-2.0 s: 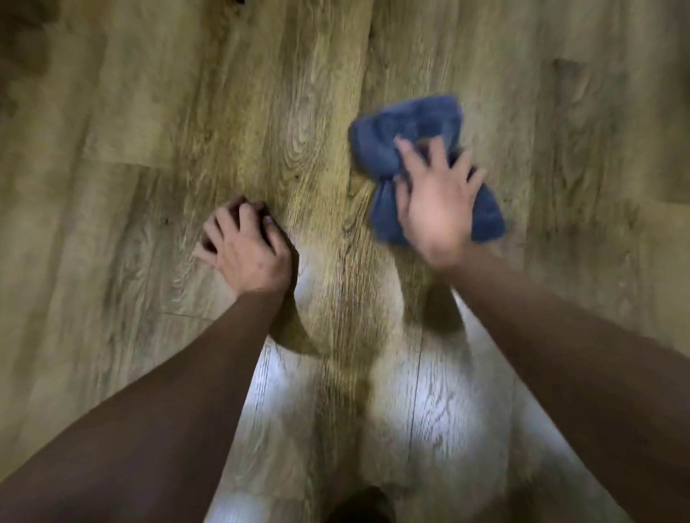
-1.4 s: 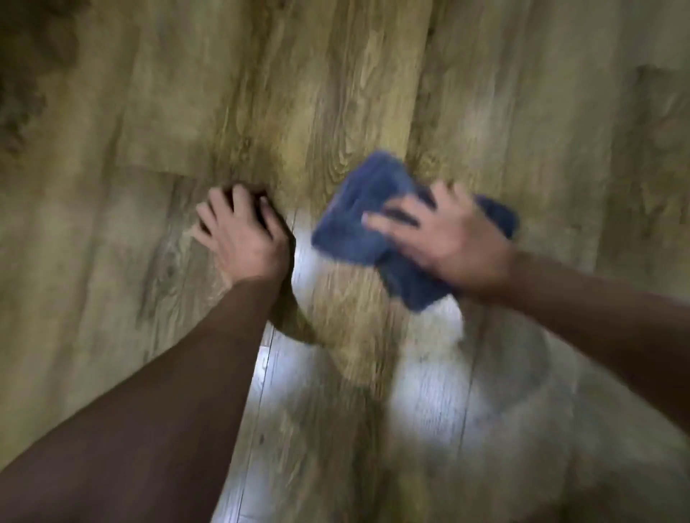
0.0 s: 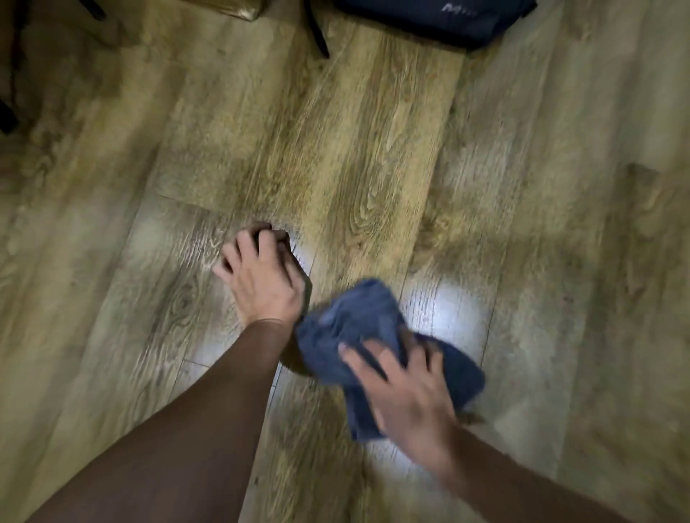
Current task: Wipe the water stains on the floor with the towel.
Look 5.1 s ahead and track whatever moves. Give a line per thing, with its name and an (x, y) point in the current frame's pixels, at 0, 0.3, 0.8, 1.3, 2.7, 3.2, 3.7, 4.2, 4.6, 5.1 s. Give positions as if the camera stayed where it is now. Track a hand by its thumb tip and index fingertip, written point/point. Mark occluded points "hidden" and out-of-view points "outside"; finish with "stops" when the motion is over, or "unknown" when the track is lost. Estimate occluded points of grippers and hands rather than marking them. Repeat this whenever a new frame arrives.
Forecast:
blue-gray towel: (379, 356) (386, 339) (270, 381) (278, 138) (498, 366) outside outside outside outside outside
left hand: (282, 256)/(276, 246) (247, 251)/(247, 244) (123, 307)/(107, 307) (124, 314)/(110, 305) (290, 317)/(267, 293) (561, 343)/(560, 324) (553, 342)/(549, 323) (553, 340)/(548, 322) (550, 340)/(540, 323) (562, 345)/(550, 321)
right hand: (372, 382)/(350, 344) (390, 347)/(357, 314) (254, 410)/(231, 378) (259, 131)/(254, 100) (488, 374)/(497, 334) outside outside outside/(538, 508) outside outside/(582, 505)

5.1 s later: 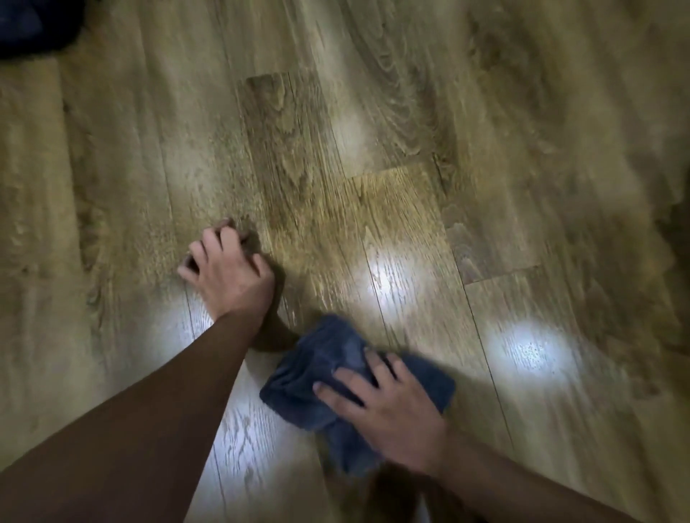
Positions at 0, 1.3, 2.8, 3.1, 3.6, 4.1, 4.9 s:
blue-gray towel: (347, 391) (391, 154) (412, 67) (264, 84) (498, 96) (410, 286) (571, 348)
left hand: (252, 258)/(237, 244) (255, 259)/(244, 235) (219, 180)/(206, 166) (219, 180)/(205, 168) (220, 177)/(204, 168) (355, 207)/(363, 192) (467, 292)/(466, 276)
right hand: (352, 411)/(321, 382) (385, 155)/(385, 120) (406, 58)/(420, 41) (249, 90)/(240, 62) (500, 89)/(520, 77) (401, 294)/(390, 260) (569, 351)/(582, 320)

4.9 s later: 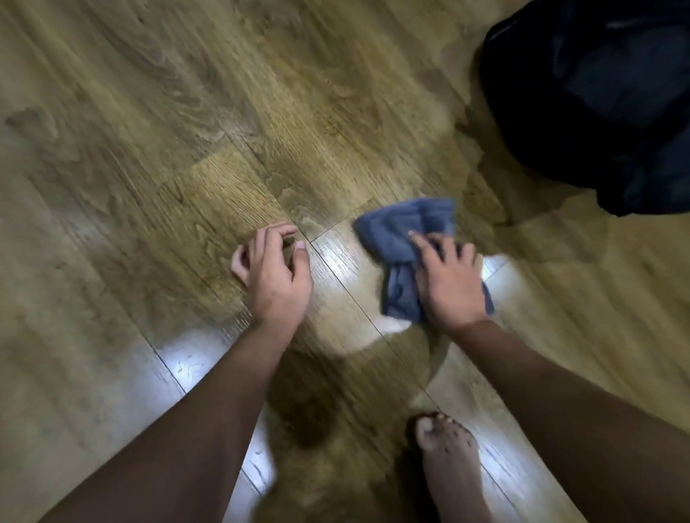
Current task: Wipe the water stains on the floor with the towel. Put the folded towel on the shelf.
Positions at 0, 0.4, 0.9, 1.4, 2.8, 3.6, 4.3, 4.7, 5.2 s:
blue-gray towel: (418, 259) (384, 301) (314, 339) (282, 374) hidden hidden hidden hidden hidden
left hand: (300, 248)/(297, 234) (282, 285)/(274, 266) (253, 324)/(253, 323) (263, 341)/(221, 281) unknown
right hand: (418, 262)/(417, 231) (383, 310)/(373, 277) (294, 359)/(305, 314) (282, 344)/(298, 331) unknown

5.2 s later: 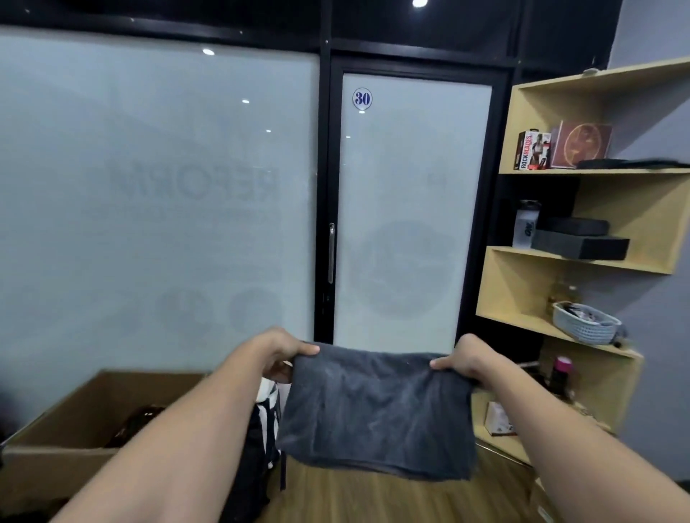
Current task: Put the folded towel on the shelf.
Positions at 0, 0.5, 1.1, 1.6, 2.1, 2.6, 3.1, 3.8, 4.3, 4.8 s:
blue-gray towel: (379, 412) (359, 366) (338, 309) (369, 311) (437, 301) (467, 295) (487, 289) (524, 307) (529, 314) (535, 319)
left hand: (320, 357)/(304, 363) (365, 294)/(361, 299) (347, 258)/(343, 252) (342, 261)/(348, 255) (417, 279)/(420, 288) (450, 277)/(450, 278) (472, 278)/(470, 275) (512, 301)/(513, 302) (519, 314)/(509, 313) (534, 315)/(531, 311)
right hand: (426, 368)/(451, 373) (370, 287)/(372, 295) (382, 232)/(350, 255) (410, 264)/(409, 272) (446, 249)/(448, 258) (484, 288)/(482, 284) (503, 288)/(503, 289) (541, 302)/(541, 305) (539, 320)/(540, 323) (548, 323)/(552, 325)

